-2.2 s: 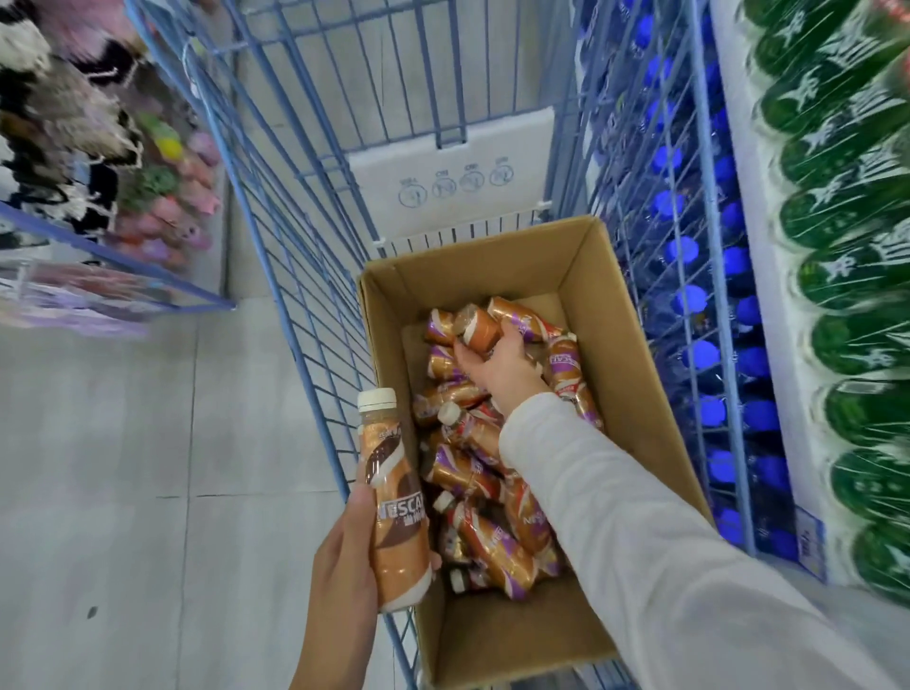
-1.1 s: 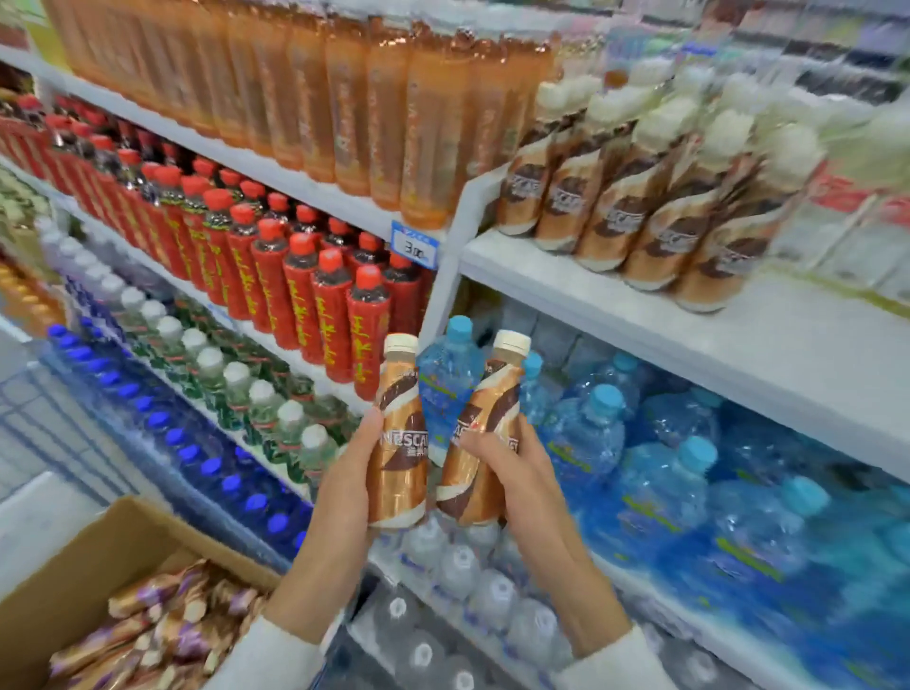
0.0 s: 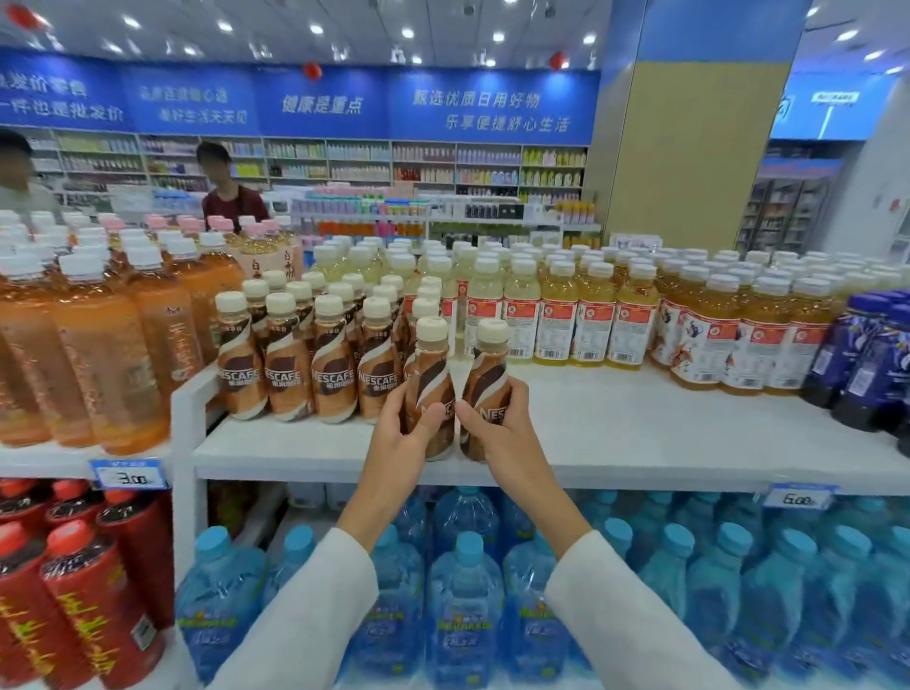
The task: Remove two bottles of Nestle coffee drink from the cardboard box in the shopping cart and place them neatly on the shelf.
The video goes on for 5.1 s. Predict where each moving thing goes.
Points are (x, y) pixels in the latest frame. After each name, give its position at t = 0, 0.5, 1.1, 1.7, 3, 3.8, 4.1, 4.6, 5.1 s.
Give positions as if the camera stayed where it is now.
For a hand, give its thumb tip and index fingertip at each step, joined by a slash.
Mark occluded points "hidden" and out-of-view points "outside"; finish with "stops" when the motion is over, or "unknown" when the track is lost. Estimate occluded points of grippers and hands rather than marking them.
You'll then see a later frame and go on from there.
brown-label Nescafe bottle: (431, 387) (431, 387) (430, 386) (284, 387) (211, 377) stops
brown-label Nescafe bottle: (486, 390) (485, 391) (482, 391) (338, 390) (266, 379) stops
left hand: (442, 402)/(423, 377) (458, 436)/(413, 401) (451, 435)/(415, 394) (309, 437)/(274, 412) (241, 423)/(198, 407) (202, 470)/(175, 460) (81, 677)/(71, 663) outside outside
right hand: (456, 407)/(484, 382) (479, 443)/(488, 387) (468, 443)/(489, 398) (330, 443)/(357, 402) (256, 424)/(293, 387) (263, 464)/(297, 404) (198, 606)/(217, 539) outside outside

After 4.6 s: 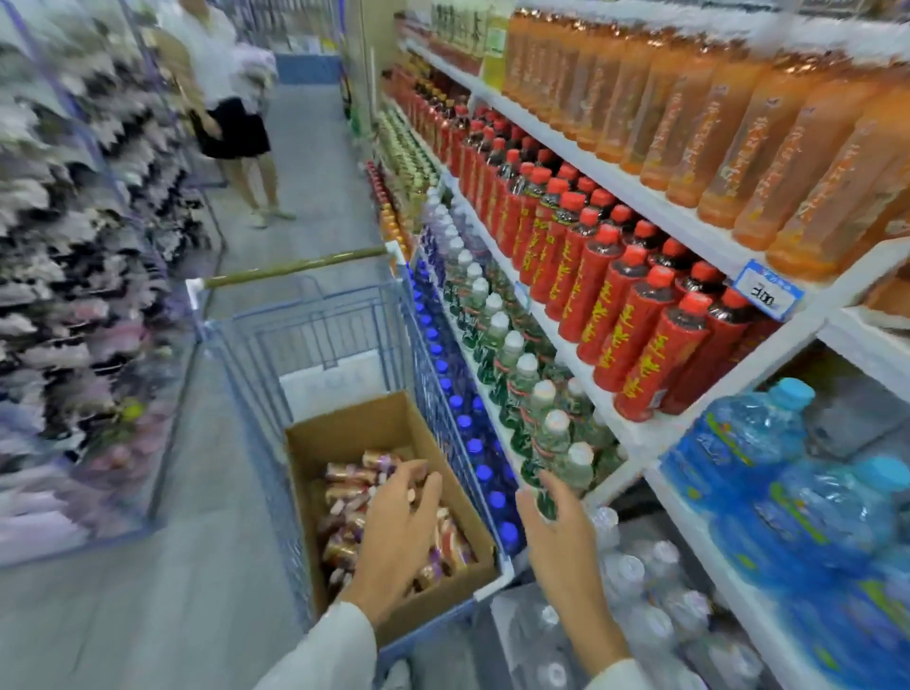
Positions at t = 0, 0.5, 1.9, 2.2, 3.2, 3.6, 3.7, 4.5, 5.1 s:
purple-label Nescafe bottle: hidden hidden (331, 527) (335, 525) (605, 499) outside outside outside outside
purple-label Nescafe bottle: hidden hidden (418, 567) (413, 570) (679, 552) outside outside outside outside
left hand: (431, 476)/(428, 464) (358, 510)/(358, 511) (342, 528)/(333, 532) (346, 526)/(337, 531) (632, 532)/(624, 501) outside outside outside outside
right hand: (517, 488)/(528, 467) (439, 503)/(444, 497) (412, 593)/(429, 558) (410, 587)/(430, 558) (659, 534)/(680, 532) outside unknown

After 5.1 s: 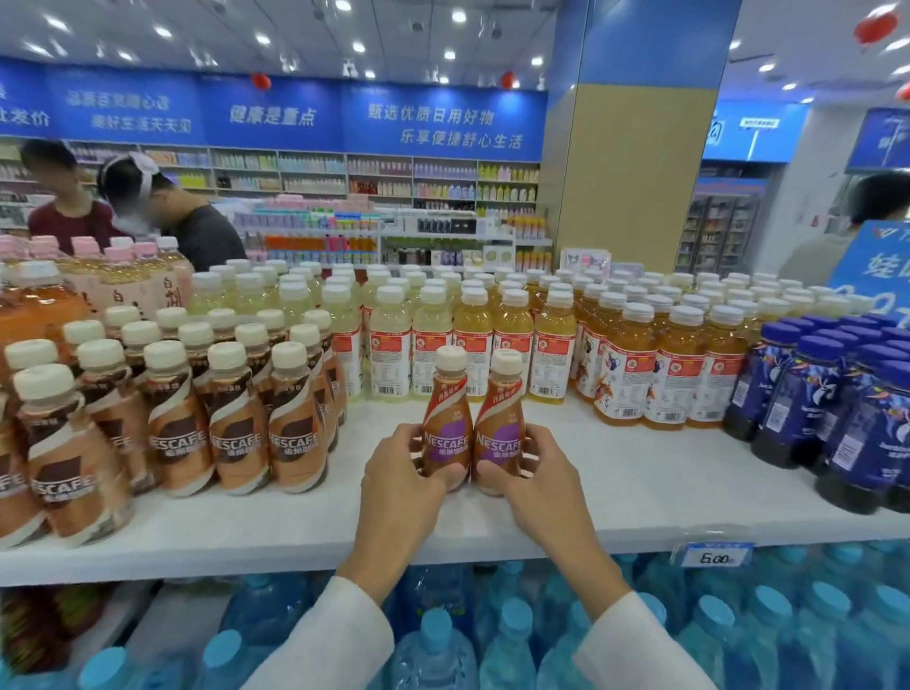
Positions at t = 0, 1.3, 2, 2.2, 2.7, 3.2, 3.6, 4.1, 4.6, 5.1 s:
purple-label Nescafe bottle: (448, 418) (431, 369) stops
purple-label Nescafe bottle: (499, 423) (474, 370) (474, 372) (478, 384) stops
left hand: (465, 465)/(430, 426) (447, 408)/(416, 382) (445, 414)/(399, 394) (433, 449)/(397, 427) outside unknown
right hand: (476, 463)/(504, 428) (456, 405)/(476, 378) (466, 422)/(487, 390) (480, 459)/(490, 427) outside outside unknown

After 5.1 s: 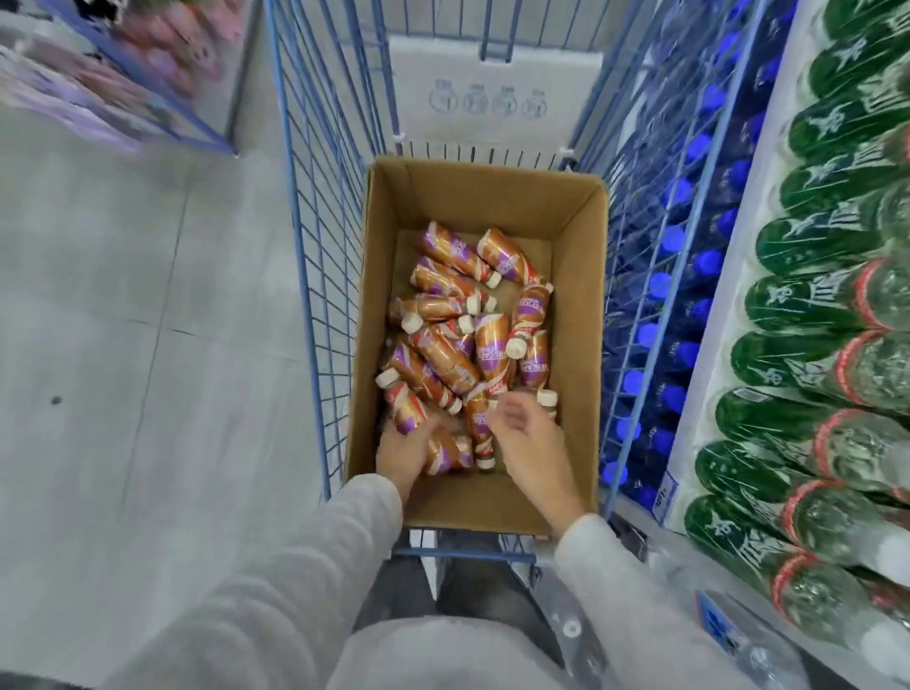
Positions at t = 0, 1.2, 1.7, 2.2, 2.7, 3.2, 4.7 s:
purple-label Nescafe bottle: (407, 407) (403, 475) outside hidden hidden hidden hidden
left hand: (439, 416)/(415, 418) (441, 491)/(463, 428) outside unknown
right hand: (484, 405)/(489, 392) (530, 500)/(515, 461) outside unknown

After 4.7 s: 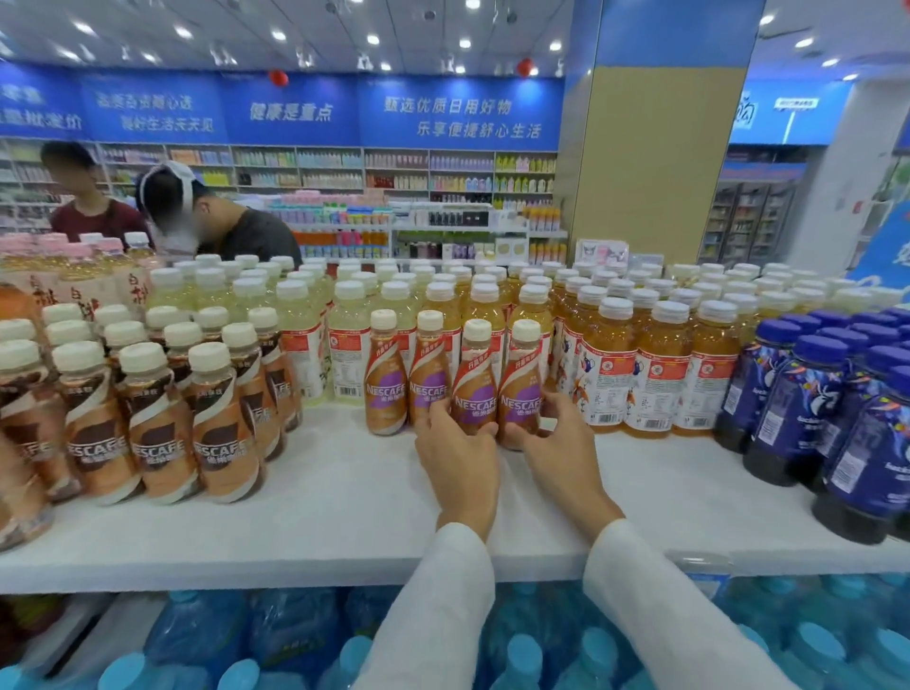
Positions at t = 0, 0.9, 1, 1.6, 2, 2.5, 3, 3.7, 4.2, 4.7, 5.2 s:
left hand: (491, 415)/(451, 396) (488, 406)/(456, 396) (488, 406)/(456, 396) (494, 409)/(449, 392) (431, 592)/(407, 560) unknown
right hand: (504, 427)/(530, 393) (503, 413)/(528, 383) (504, 412)/(527, 383) (510, 424)/(535, 393) (525, 571)/(527, 520) outside unknown

